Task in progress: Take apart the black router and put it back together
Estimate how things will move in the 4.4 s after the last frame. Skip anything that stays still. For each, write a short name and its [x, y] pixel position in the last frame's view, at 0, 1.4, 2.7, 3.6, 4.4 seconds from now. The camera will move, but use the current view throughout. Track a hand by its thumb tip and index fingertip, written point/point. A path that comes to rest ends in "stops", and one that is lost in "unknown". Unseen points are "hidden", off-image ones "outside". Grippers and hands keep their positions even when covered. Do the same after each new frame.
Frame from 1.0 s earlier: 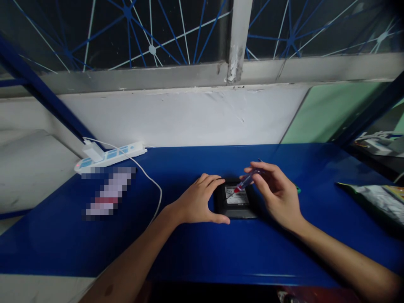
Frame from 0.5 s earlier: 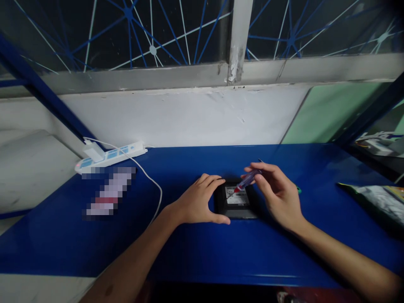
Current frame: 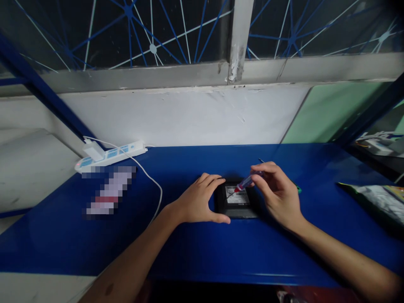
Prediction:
small screwdriver with clear blue and red handle: [244, 183] [244, 183] [272, 177] [263, 191] [263, 191]
screwdriver with green and black handle: [299, 190] [299, 190] hidden [272, 166] [299, 153]
right hand: [253, 177]/[251, 168] [255, 177]/[250, 166] [263, 159]/[260, 151] [271, 167]/[274, 169] [313, 161]/[322, 149]

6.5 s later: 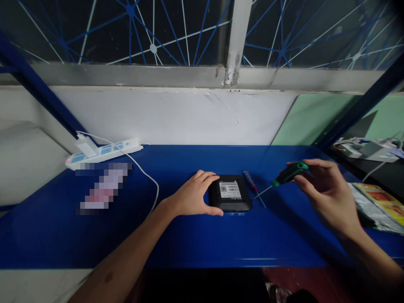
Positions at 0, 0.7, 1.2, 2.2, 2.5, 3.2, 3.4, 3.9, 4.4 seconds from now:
screwdriver with green and black handle: [284, 177] [290, 178] [286, 180] [281, 181] [282, 180] [282, 181] [280, 181] [290, 203] [281, 217]
left hand: [223, 217]/[221, 178] [224, 217]/[221, 178] [224, 217]/[222, 178] [223, 217]/[221, 178] [224, 217]/[222, 178] [223, 217]/[222, 178] [223, 217]/[222, 177] [223, 216]/[222, 178] [222, 216]/[216, 169]
right hand: [294, 178]/[305, 165] [300, 179]/[313, 167] [298, 180]/[309, 167] [291, 185]/[303, 172] [289, 180]/[301, 170] [283, 177]/[304, 170] [278, 178]/[299, 170] [300, 203]/[314, 198] [288, 224]/[295, 222]

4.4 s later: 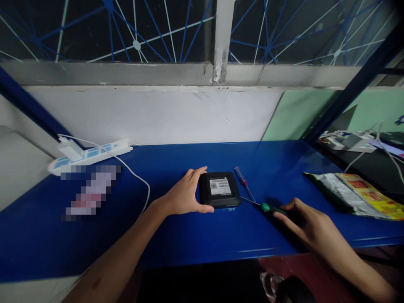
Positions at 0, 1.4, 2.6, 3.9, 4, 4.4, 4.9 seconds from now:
screwdriver with green and black handle: [270, 210] [268, 198] [280, 196] [269, 172] stops
left hand: [213, 213]/[207, 167] [214, 216]/[205, 168] [214, 215]/[207, 167] [219, 216]/[213, 170] [218, 216]/[212, 170] [215, 217]/[213, 174] [215, 218]/[211, 171]
right hand: [276, 217]/[284, 213] [272, 199]/[279, 201] [287, 197]/[287, 195] [221, 171]/[227, 174] [220, 170]/[228, 174] [210, 162]/[228, 177] [223, 178]/[226, 174]

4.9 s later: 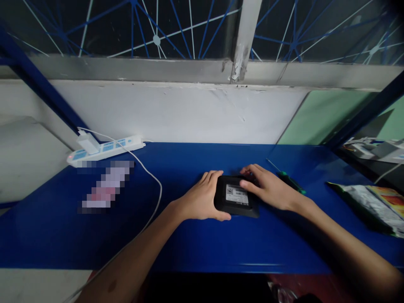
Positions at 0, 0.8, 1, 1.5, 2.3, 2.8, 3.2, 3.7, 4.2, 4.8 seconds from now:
black router cover with white label and metal plate: [237, 196] [238, 192] [244, 180] [243, 178] [240, 182] [242, 185] [237, 180] [233, 175] [236, 170] [234, 168]
black router base with green circuit board: hidden hidden [233, 200] [197, 193] [185, 194] stops
left hand: [229, 222]/[225, 173] [227, 224]/[220, 165] [227, 222]/[220, 165] [187, 215]/[192, 170] [234, 210]/[234, 164] [241, 210]/[249, 168] [237, 205]/[247, 162] [239, 197]/[237, 155] [241, 193]/[232, 153] [230, 179]/[226, 152]
right hand: [239, 182]/[241, 177] [246, 217]/[240, 162] [252, 204]/[251, 153] [249, 199]/[250, 152] [246, 206]/[245, 154] [244, 210]/[243, 157] [246, 209]/[253, 150] [240, 206]/[244, 151] [240, 202]/[244, 151] [238, 189]/[247, 147]

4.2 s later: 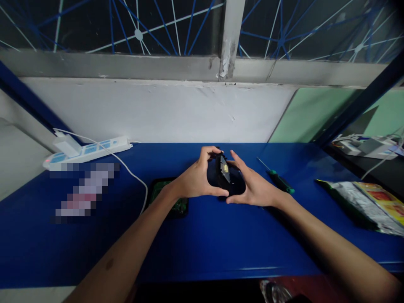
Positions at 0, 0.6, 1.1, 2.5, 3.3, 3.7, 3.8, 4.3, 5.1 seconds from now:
black router cover with white label and metal plate: [224, 171] [223, 169] [222, 175] [235, 202] stops
small screwdriver with clear blue and red handle: [244, 177] [244, 177] [244, 177] [256, 167] [250, 171] stops
left hand: [228, 196]/[220, 154] [218, 181]/[215, 152] [218, 196]/[218, 154] [240, 235]/[229, 184] [239, 231]/[227, 185] stops
right hand: [228, 204]/[233, 151] [227, 191]/[236, 148] [233, 199]/[235, 149] [255, 161]/[261, 148] [248, 168]/[255, 152] [249, 168]/[253, 153] [249, 168]/[253, 154] [250, 168]/[255, 157] [255, 166]/[252, 154]

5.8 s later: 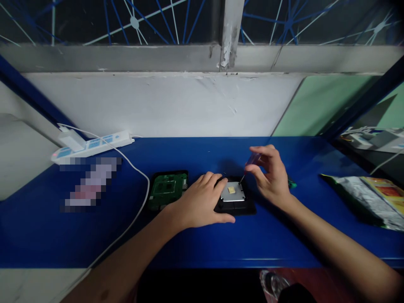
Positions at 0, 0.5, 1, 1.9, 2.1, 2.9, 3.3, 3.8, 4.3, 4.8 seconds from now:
left hand: [236, 223]/[229, 181] [228, 224]/[228, 183] stops
right hand: [244, 166]/[250, 149] [251, 163]/[246, 151] [249, 163]/[247, 151] [253, 161]/[250, 148] [250, 165]/[247, 152] [249, 164]/[248, 151] [254, 162]/[252, 147] [254, 161]/[252, 145] [250, 164]/[246, 152] [257, 160]/[251, 149]

